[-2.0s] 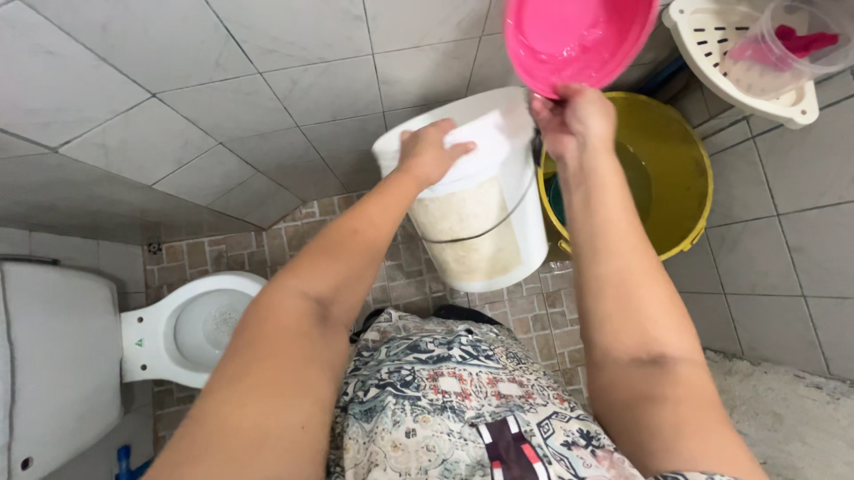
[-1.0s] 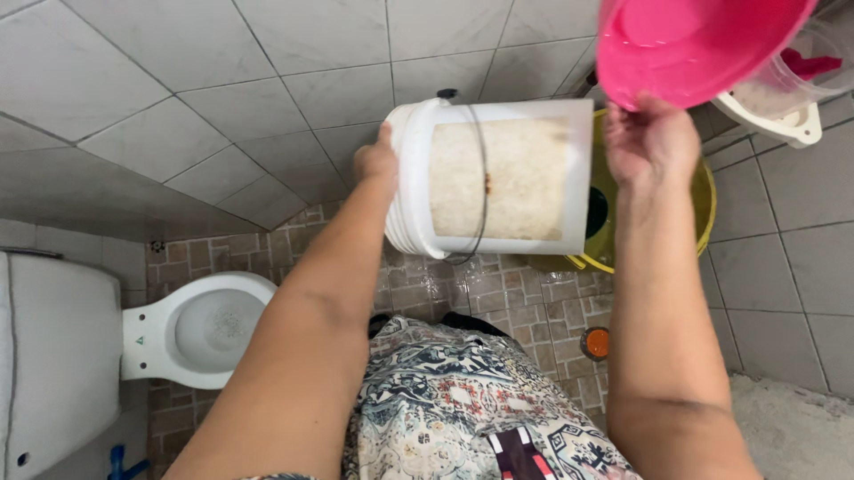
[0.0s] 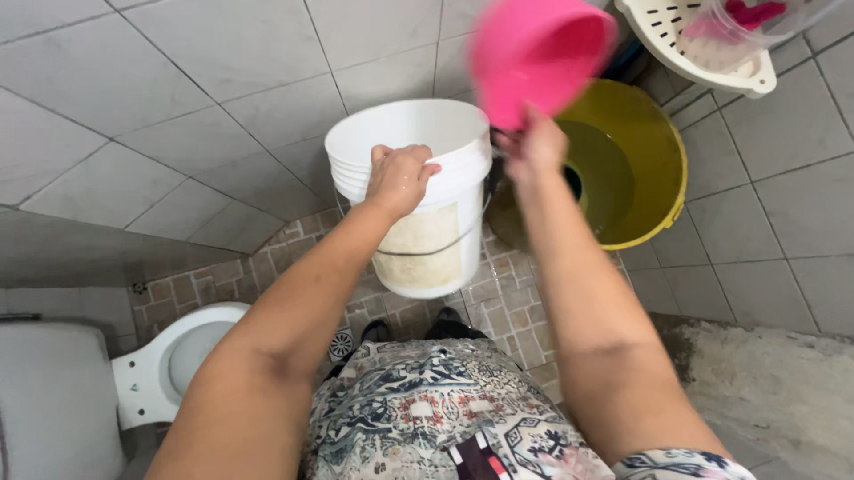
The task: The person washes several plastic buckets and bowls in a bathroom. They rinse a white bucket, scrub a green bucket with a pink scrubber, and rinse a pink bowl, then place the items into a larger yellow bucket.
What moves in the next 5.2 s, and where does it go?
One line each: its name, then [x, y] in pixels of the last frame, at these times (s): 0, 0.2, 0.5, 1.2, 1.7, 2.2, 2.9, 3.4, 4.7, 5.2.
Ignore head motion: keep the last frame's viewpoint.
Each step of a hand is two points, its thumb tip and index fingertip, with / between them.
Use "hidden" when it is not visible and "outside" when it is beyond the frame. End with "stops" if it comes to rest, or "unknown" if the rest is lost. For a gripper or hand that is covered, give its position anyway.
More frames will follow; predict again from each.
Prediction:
white plastic bucket: [416, 197] [427, 202] [456, 190] [498, 170] [499, 158] [510, 164] [527, 176] [510, 176] [468, 114] [452, 99]
pink plastic bowl: [540, 60] [596, 119] [635, 183] [608, 159] stops
left hand: [436, 167]/[427, 168] [440, 170]/[433, 170] [461, 187]/[459, 185] [487, 204]/[475, 182] [422, 174]/[401, 130] [444, 167]/[439, 106] [443, 182]/[465, 121] [444, 164]/[447, 108] [391, 170]/[397, 168] [402, 142]/[404, 141]
right hand: [528, 107]/[523, 109] [578, 160]/[579, 155] [630, 198]/[619, 199] [545, 199]/[543, 191] [563, 209]/[570, 171] [510, 165]/[512, 136] [476, 172]/[481, 157] [425, 188]/[424, 172] [327, 189]/[391, 91] [323, 156]/[367, 58]

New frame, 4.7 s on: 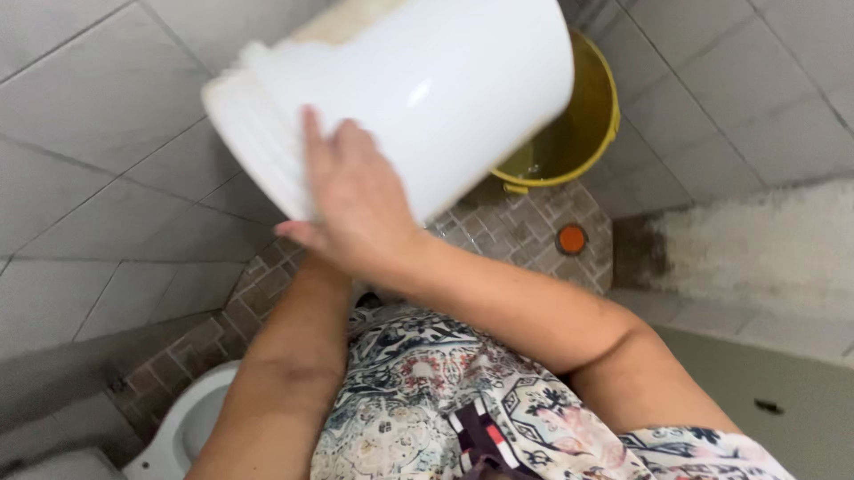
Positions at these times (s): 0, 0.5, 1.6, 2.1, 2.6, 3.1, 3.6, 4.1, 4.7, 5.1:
white plastic bucket: [400, 100] [381, 83] [488, 51] [371, 193] [339, 236] [343, 225] [386, 180] stops
pink plastic bowl: [540, 90] [540, 90] [540, 90] [540, 90] [540, 90] [551, 89] [552, 140] [578, 106] [724, 40] [754, 59]
left hand: [338, 178]/[343, 172] [338, 146]/[340, 142] [365, 137]/[360, 121] [319, 272]/[305, 264] [348, 296]/[338, 299] [362, 268]/[356, 275] [430, 187]/[389, 175] [561, 112]/[530, 102] outside/[684, 30] [693, 29]/[653, 46]
right hand: [288, 235]/[317, 110] [270, 202]/[279, 84] [540, 83]/[529, 78] [504, 104]/[501, 115] [550, 102]/[547, 124] [577, 112]/[586, 75] [578, 157]/[578, 148] [598, 140]/[592, 126] [763, 47]/[719, 50] [797, 69]/[754, 73]

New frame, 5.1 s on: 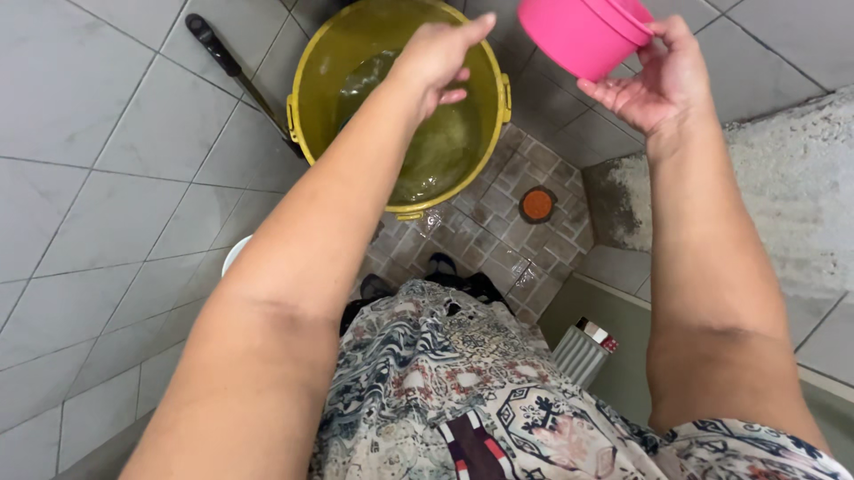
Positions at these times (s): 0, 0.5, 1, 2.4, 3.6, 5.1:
pink plastic bowl: [584, 32] [492, 67] [240, 168] [412, 155] [518, 84] [461, 111]
long-handled black floor brush: [254, 93] [254, 93] [254, 93] [524, 202] [575, 115] [543, 192]
left hand: [490, 20]/[473, 37] [463, 63]/[456, 80] [220, 215]/[215, 181] [367, 183]/[383, 147] [525, 107]/[488, 56] [457, 161]/[437, 94]
right hand: [651, 23]/[620, 23] [550, 82]/[539, 78] [251, 48]/[265, 0] [594, 204]/[576, 188] [601, 120]/[601, 118] [596, 241]/[582, 222]

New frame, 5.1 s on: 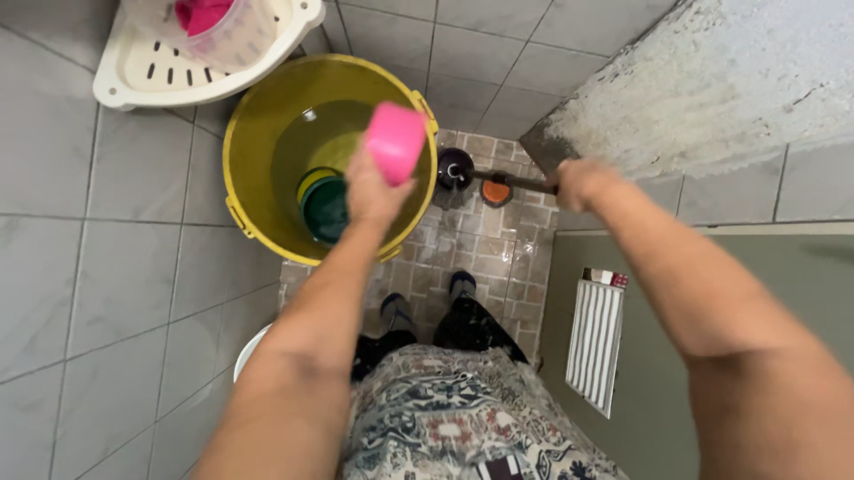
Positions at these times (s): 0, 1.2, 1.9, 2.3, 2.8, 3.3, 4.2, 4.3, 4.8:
pink plastic bowl: [395, 141] [404, 191] [261, 310] [202, 364] [179, 364] [184, 332] [269, 259] [299, 233] [383, 162]
long-handled black floor brush: [500, 177] [536, 280] [363, 336] [259, 323] [195, 293] [187, 300] [193, 302] [205, 292] [199, 250]
left hand: [412, 186]/[366, 136] [418, 231]/[369, 177] [307, 318]/[232, 322] [255, 362]/[178, 385] [232, 364]/[157, 382] [235, 335]/[170, 349] [190, 273]/[183, 281] [204, 249]/[187, 251] [209, 205]/[178, 206]
right hand: [568, 198]/[547, 187] [567, 341]/[560, 327] [383, 305]/[391, 309] [228, 242]/[229, 251] [162, 198]/[157, 227] [161, 219]/[199, 226] [296, 226]/[297, 219] [328, 206]/[339, 205] [417, 174]/[417, 185]

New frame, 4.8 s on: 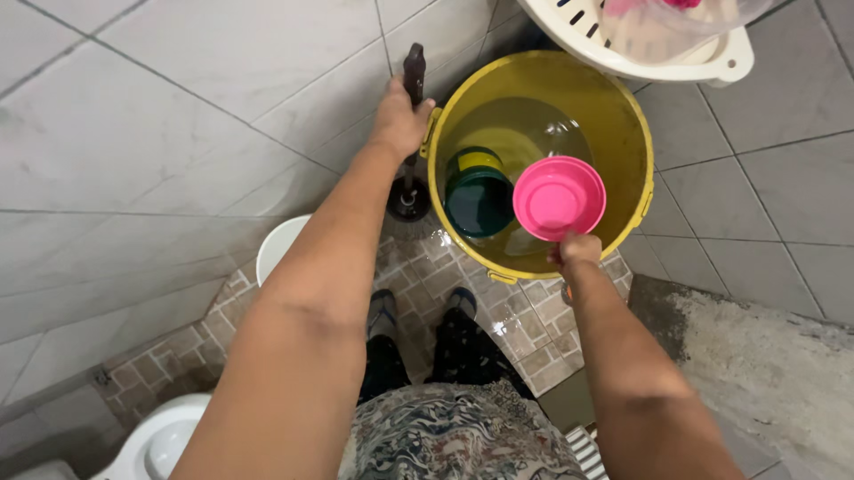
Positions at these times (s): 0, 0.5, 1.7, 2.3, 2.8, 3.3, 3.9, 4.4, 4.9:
white plastic bucket: [280, 248] [280, 248] [313, 268] [293, 326] [220, 407] [232, 432] outside [681, 421] [666, 297]
pink plastic bowl: [559, 199] [557, 201] [558, 159] stops
long-handled black floor brush: [411, 140] [392, 124] stops
left hand: [430, 103]/[405, 78] [405, 142]/[349, 89] [335, 339]/[318, 330] [336, 350]/[340, 338] [208, 409]/[238, 346] [219, 394]/[274, 328] [392, 376]/[393, 351] [555, 355]/[543, 305] [518, 311]/[524, 245]
right hand: [570, 233]/[560, 240] [544, 212]/[539, 222] [379, 273]/[379, 264] [277, 371]/[320, 311] [165, 473]/[205, 370] [180, 466]/[225, 369] [449, 478]/[520, 432] [625, 438]/[622, 420] [603, 332]/[598, 322]

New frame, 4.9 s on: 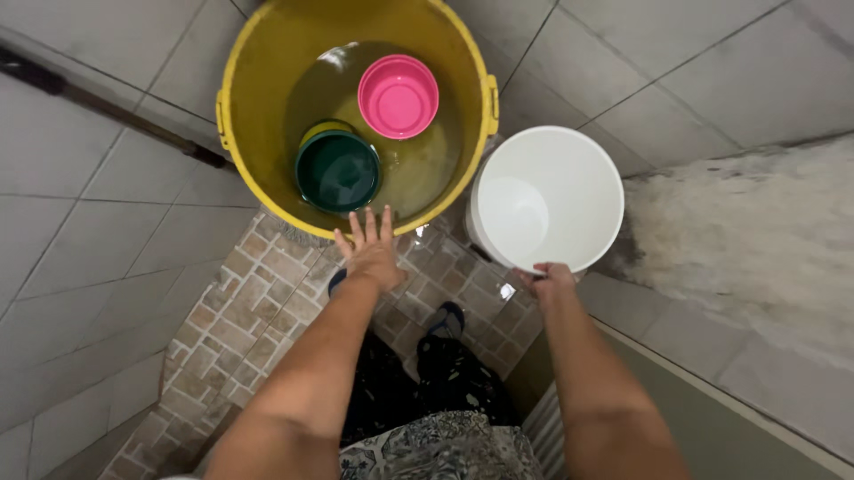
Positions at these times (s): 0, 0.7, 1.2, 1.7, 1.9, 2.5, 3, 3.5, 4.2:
white plastic bucket: [546, 201] [523, 163] [514, 170] stops
pink plastic bowl: [398, 96] [398, 96] [398, 96] [398, 96] [398, 96] [398, 96] [398, 96] [398, 96] [366, 109]
pink scrubber: outside outside outside outside outside outside [322, 166] [364, 162] [395, 171]
left hand: [406, 279]/[385, 206] [411, 287]/[390, 214] [415, 283]/[394, 211] [334, 306]/[313, 225] [253, 316]/[210, 260] [235, 378]/[209, 353] [292, 307]/[268, 283] [315, 309]/[297, 292] [302, 228]/[270, 224]
right hand: [538, 264]/[534, 256] [504, 227]/[501, 221] [513, 218]/[508, 222] [427, 169]/[436, 149] outside outside [307, 132]/[334, 136] [360, 127]/[367, 140] [398, 136]/[394, 144]

